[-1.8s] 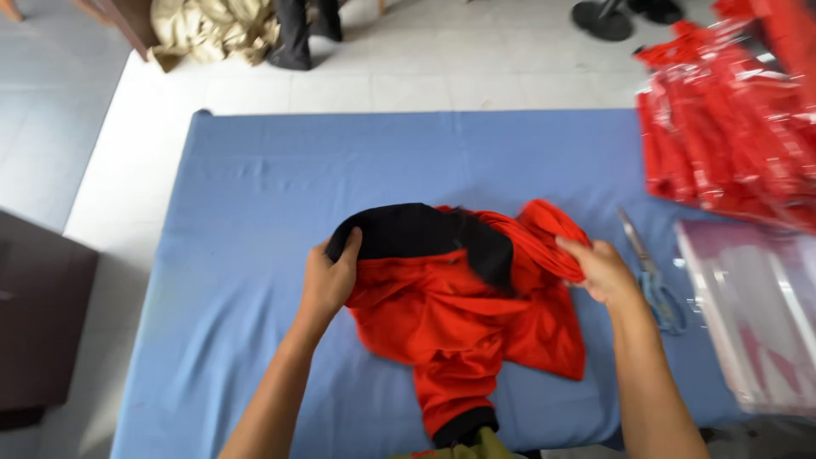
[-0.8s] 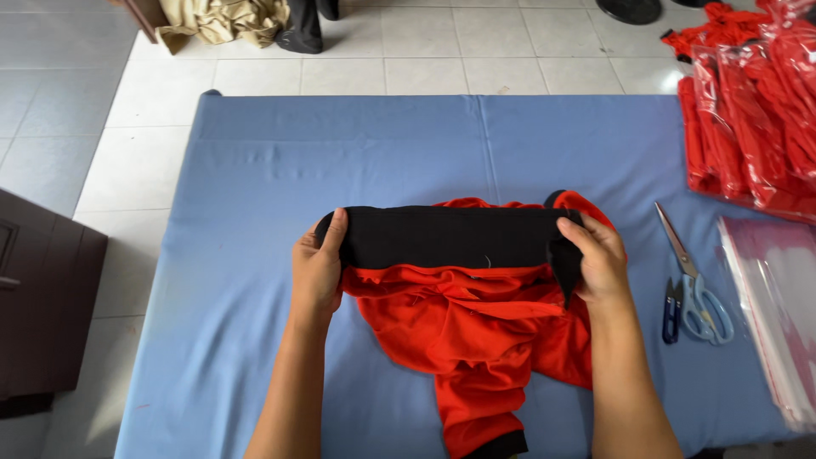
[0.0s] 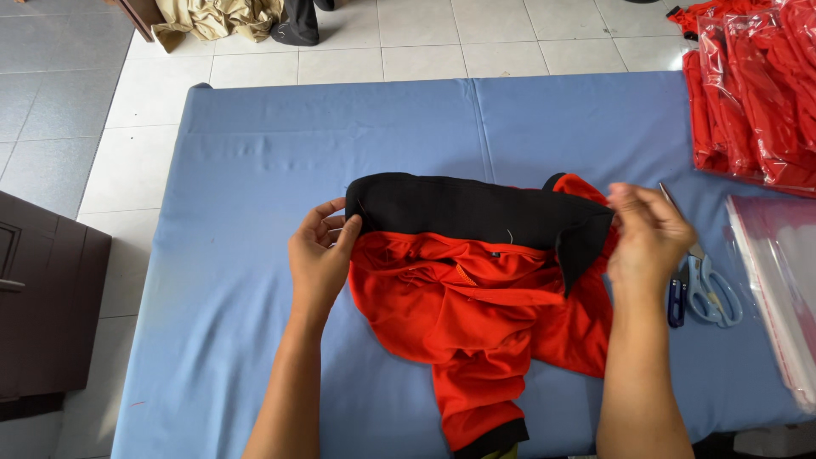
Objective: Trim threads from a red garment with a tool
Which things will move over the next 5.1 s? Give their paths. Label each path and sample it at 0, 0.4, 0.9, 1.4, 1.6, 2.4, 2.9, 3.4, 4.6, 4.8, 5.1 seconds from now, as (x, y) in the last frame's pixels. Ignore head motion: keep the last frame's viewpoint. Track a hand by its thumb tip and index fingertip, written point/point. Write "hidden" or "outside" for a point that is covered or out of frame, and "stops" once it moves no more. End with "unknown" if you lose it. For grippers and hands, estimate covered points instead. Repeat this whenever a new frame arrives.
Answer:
red polo shirt with black collar: (472, 291) (467, 292) (478, 295) (484, 302) (481, 300) (469, 295) (471, 287) (476, 291) stops
small dark blue thread snips: (676, 298) (676, 298) (676, 298) (676, 298) (676, 298) (676, 298) (677, 287) (678, 278) (498, 278) (530, 251) (525, 252)
left hand: (357, 219)/(350, 203) (344, 219)/(347, 211) (484, 302)/(483, 274) (486, 314)/(479, 303) (476, 326)/(474, 322) (431, 283)/(426, 277) (427, 292)/(414, 277) (429, 291)/(425, 271) (457, 268)/(466, 254) (461, 261)/(465, 254) (463, 261)/(466, 253)
right hand: (614, 185)/(621, 184) (492, 237)/(497, 238) (683, 361)/(683, 357) (569, 314)/(582, 284) (527, 282)/(521, 250) (481, 272)/(480, 267) (664, 253)/(672, 246) (698, 295)/(689, 281) (466, 281)/(461, 278) (499, 259)/(496, 249) (497, 259)/(491, 248)

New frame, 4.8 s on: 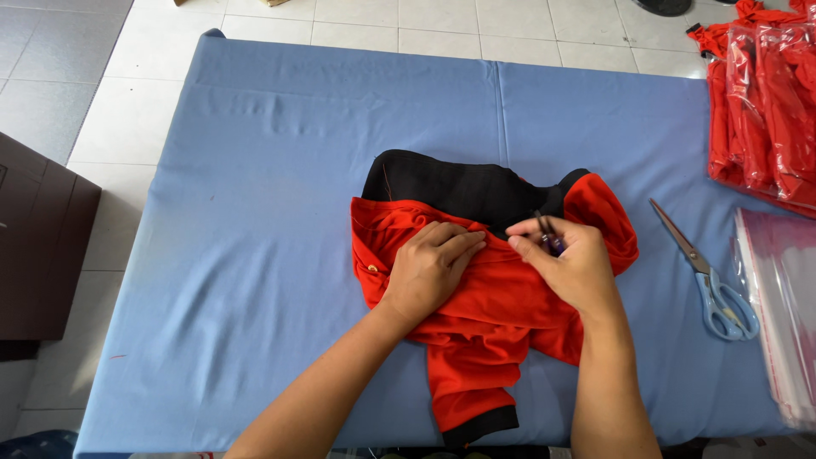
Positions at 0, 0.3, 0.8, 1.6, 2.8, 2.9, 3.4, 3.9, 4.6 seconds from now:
small dark blue thread snips: (549, 237) (544, 238) (537, 239) (497, 250) (504, 240) (500, 239) (490, 240) (527, 232) (523, 234)
left hand: (477, 240)/(481, 234) (478, 241)/(482, 233) (469, 235)/(470, 234) (463, 235)/(463, 237) (471, 231)/(470, 221) (469, 227)/(471, 223) (463, 233)/(464, 233) (443, 243)/(446, 243) (446, 245)/(442, 244)
right hand: (516, 242)/(514, 233) (512, 243)/(507, 231) (497, 248)/(501, 229) (490, 257)/(503, 257) (492, 245)/(502, 246) (492, 246)/(502, 245) (483, 248)/(494, 244) (497, 233)/(512, 228) (492, 232)/(510, 228)

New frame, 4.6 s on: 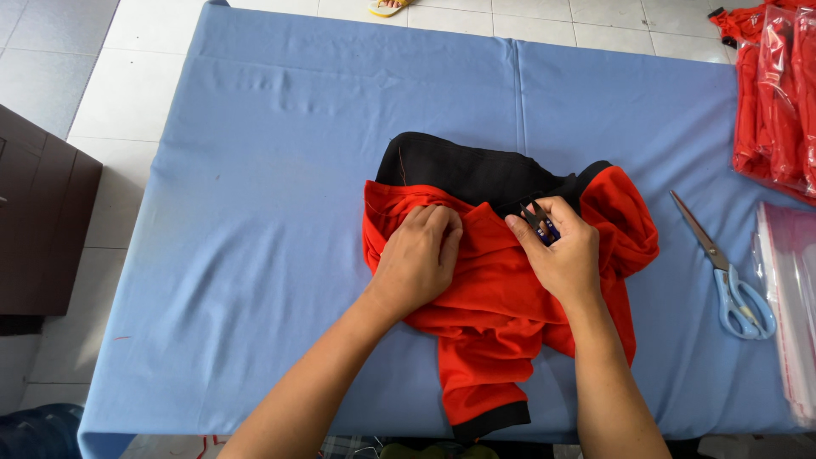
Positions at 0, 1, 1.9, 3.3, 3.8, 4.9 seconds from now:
small dark blue thread snips: (542, 223) (540, 226) (483, 238) (513, 220) (520, 217) (511, 238)
left hand: (459, 233)/(455, 231) (454, 231)/(457, 229) (454, 238)/(460, 238) (457, 220)/(456, 222) (372, 329)/(385, 348) (411, 252)/(411, 250)
right hand: (507, 220)/(526, 216) (506, 221)/(525, 218) (475, 239)/(487, 244) (497, 223)/(500, 236) (506, 216)/(506, 233) (489, 232)/(499, 231)

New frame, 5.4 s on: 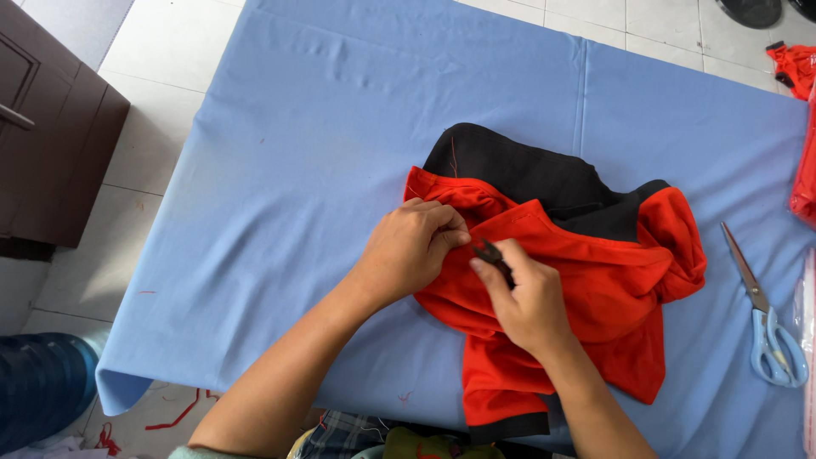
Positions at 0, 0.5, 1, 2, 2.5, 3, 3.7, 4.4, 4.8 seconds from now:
red polo shirt with black collar: (542, 265) (547, 264) (547, 265) (545, 264) (544, 266) (545, 278) stops
small dark blue thread snips: (496, 260) (482, 257) (517, 248) (515, 252) (552, 239) (541, 374) (510, 342) (521, 338) (513, 340)
left hand: (465, 233)/(459, 239) (458, 235)/(452, 243) (444, 220)/(444, 228) (436, 226)/(439, 231) (464, 236)/(459, 244) (451, 325)/(445, 329) (459, 332)/(467, 326) (450, 324)/(447, 330) (452, 325)/(449, 331)
right hand: (475, 263)/(485, 269) (471, 259)/(482, 269) (498, 245)/(499, 263) (493, 247)/(497, 266) (511, 237)/(528, 202) (518, 359)/(524, 350) (492, 340)/(497, 347) (505, 335)/(503, 348) (497, 336)/(501, 346)

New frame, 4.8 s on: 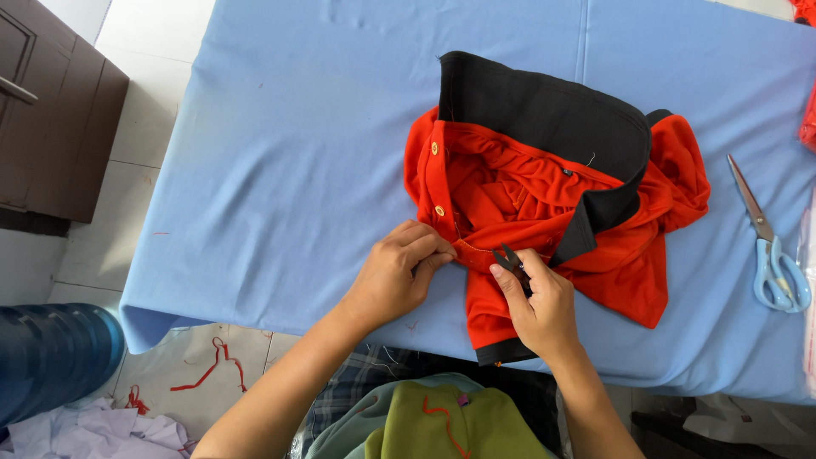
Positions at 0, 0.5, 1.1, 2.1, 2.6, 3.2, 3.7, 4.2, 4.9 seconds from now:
small dark blue thread snips: (514, 268) (491, 273) (545, 267) (593, 266) (609, 273) (613, 278) (611, 285) (562, 274) (556, 271)
left hand: (453, 249)/(450, 256) (459, 257)/(457, 264) (434, 246)/(437, 250) (524, 309)/(532, 303) (569, 266)/(562, 241) (547, 240)/(545, 244) stops
right hand: (498, 264)/(503, 275) (477, 275)/(493, 278) (531, 265)/(520, 271) (564, 255)/(570, 274) (581, 266)/(569, 254) (586, 269)/(573, 255) (592, 278)/(591, 281) (545, 273)/(560, 268) (549, 269)/(552, 270)

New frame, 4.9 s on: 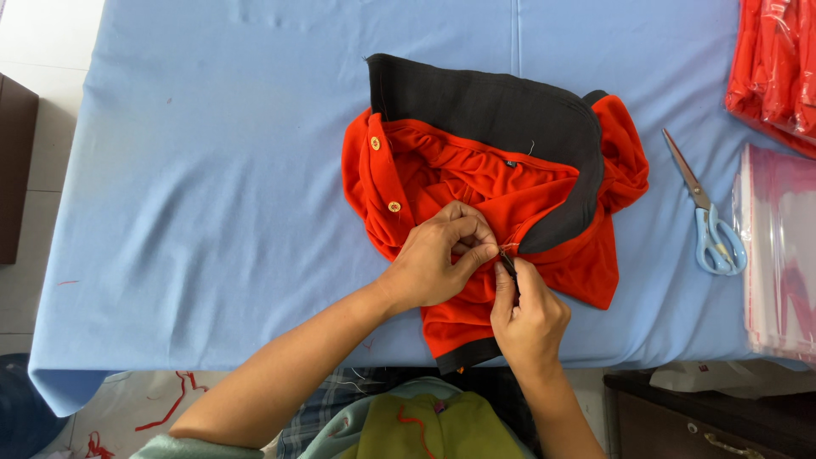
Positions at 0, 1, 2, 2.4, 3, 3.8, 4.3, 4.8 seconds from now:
small dark blue thread snips: (509, 269) (536, 275) (530, 287) (496, 275) (496, 272) (444, 258) (517, 277) (510, 291)
left hand: (493, 246)/(489, 247) (465, 256)/(457, 261) (470, 253)/(461, 254) (473, 259)/(464, 256) (414, 219)/(415, 222) (421, 236)/(419, 240) (242, 257)/(245, 272) outside
right hand: (502, 267)/(505, 267) (511, 261)/(517, 284) (500, 269)/(525, 271) (483, 274)/(498, 277) (484, 271)/(495, 279) (431, 261)/(441, 265) (519, 253)/(505, 268) (479, 261)/(492, 234)

